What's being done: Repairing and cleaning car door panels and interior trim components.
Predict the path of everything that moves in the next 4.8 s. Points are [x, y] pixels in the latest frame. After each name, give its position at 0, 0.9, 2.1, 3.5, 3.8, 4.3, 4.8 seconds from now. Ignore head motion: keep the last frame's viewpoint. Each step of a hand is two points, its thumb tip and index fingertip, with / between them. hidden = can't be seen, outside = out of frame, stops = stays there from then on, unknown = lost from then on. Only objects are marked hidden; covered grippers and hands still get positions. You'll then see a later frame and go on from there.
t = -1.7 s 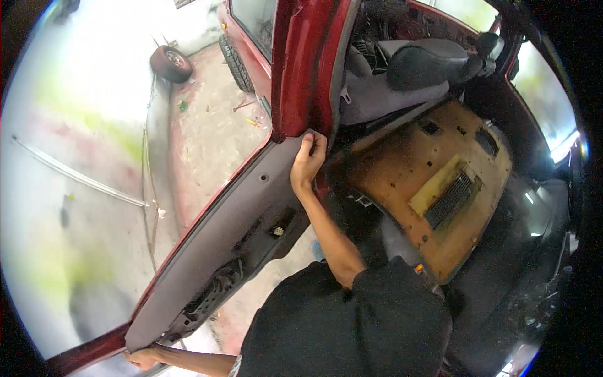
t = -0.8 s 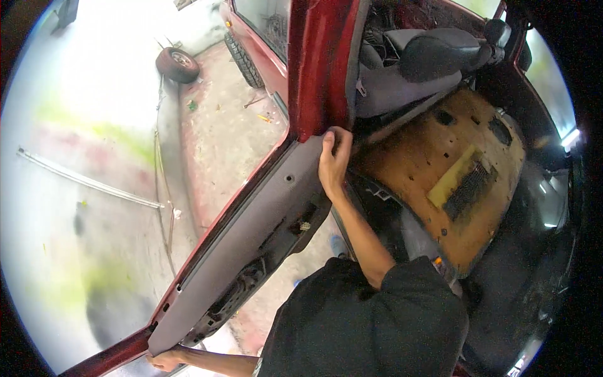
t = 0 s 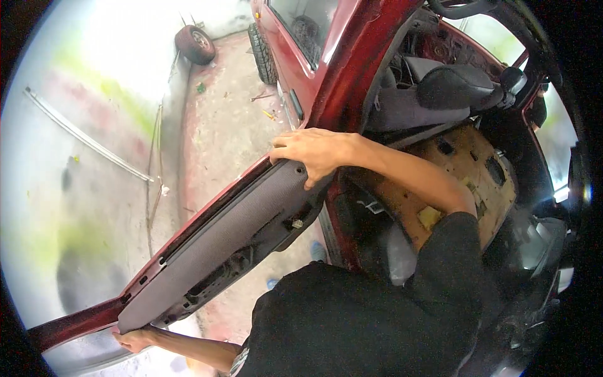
gray car door trim panel: [221, 243] [222, 246] [227, 240] [220, 246] [205, 255] [208, 253] [215, 249]
left hand: [113, 330]/[115, 328] [116, 335]/[116, 332] [115, 328]/[117, 326] [103, 339]/[110, 337] [102, 337]/[108, 334] [103, 334]/[106, 331] [111, 334]/[115, 331]
right hand: [309, 186]/[280, 162] [312, 185]/[285, 165] [303, 192]/[267, 169] [297, 198]/[269, 169] stops

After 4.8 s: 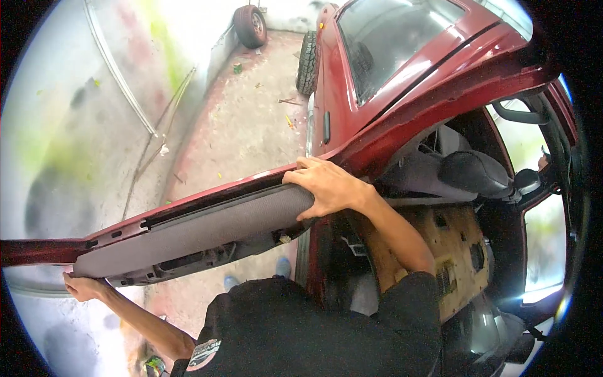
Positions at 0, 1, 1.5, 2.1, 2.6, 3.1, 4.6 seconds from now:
gray car door trim panel: [203, 234] [208, 232] [215, 225] [228, 224] [229, 223] [228, 224] [218, 228]
right hand: [302, 216]/[288, 181] [315, 184]/[303, 172] [332, 200]/[375, 175] [305, 209]/[361, 176] [305, 210]/[362, 179] [303, 211]/[357, 184] [276, 225]/[260, 226]

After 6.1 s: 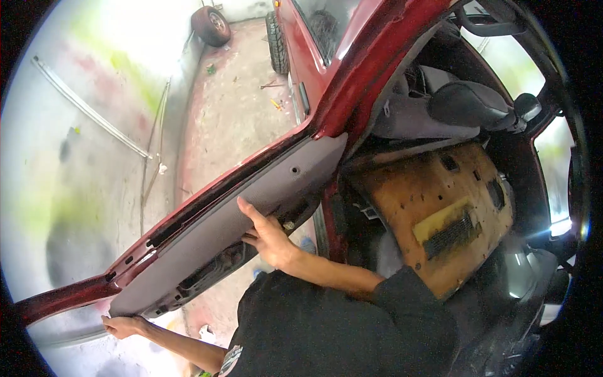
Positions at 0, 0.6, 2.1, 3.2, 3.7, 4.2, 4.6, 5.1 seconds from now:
gray car door trim panel: [224, 230] [225, 234] [236, 210] [240, 210] [239, 208] [239, 206] [238, 206] [235, 210]
left hand: [102, 315]/[105, 313] [241, 189]/[239, 173] [289, 158]/[286, 146] [286, 181]/[287, 131] [283, 181]/[287, 133] [290, 178]/[293, 132] [287, 178]/[289, 132] [285, 179]/[287, 133]
right hand: [243, 203]/[244, 207] [265, 192]/[247, 196] [247, 195]/[231, 194] [220, 226]/[231, 207] [226, 237]/[239, 212] [229, 233]/[231, 209] [242, 231]/[240, 215] [236, 220]/[249, 233]

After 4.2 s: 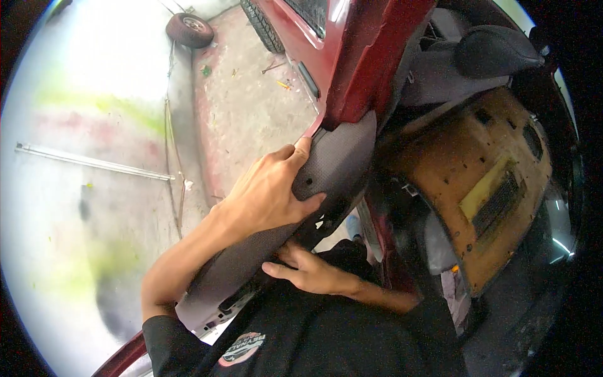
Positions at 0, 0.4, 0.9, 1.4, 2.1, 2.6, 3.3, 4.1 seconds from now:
left hand: [314, 198]/[304, 139] [310, 197]/[299, 139] [309, 198]/[297, 141] [310, 197]/[298, 139] [308, 200]/[297, 142] [306, 204]/[296, 141] [310, 200]/[298, 147] [157, 327]/[156, 326]
right hand: [263, 267]/[260, 236] [275, 264]/[271, 241] [268, 248]/[286, 253] [267, 243]/[278, 258] [265, 243]/[285, 264] [293, 244]/[285, 263] [359, 128]/[364, 123] [369, 123]/[370, 120]

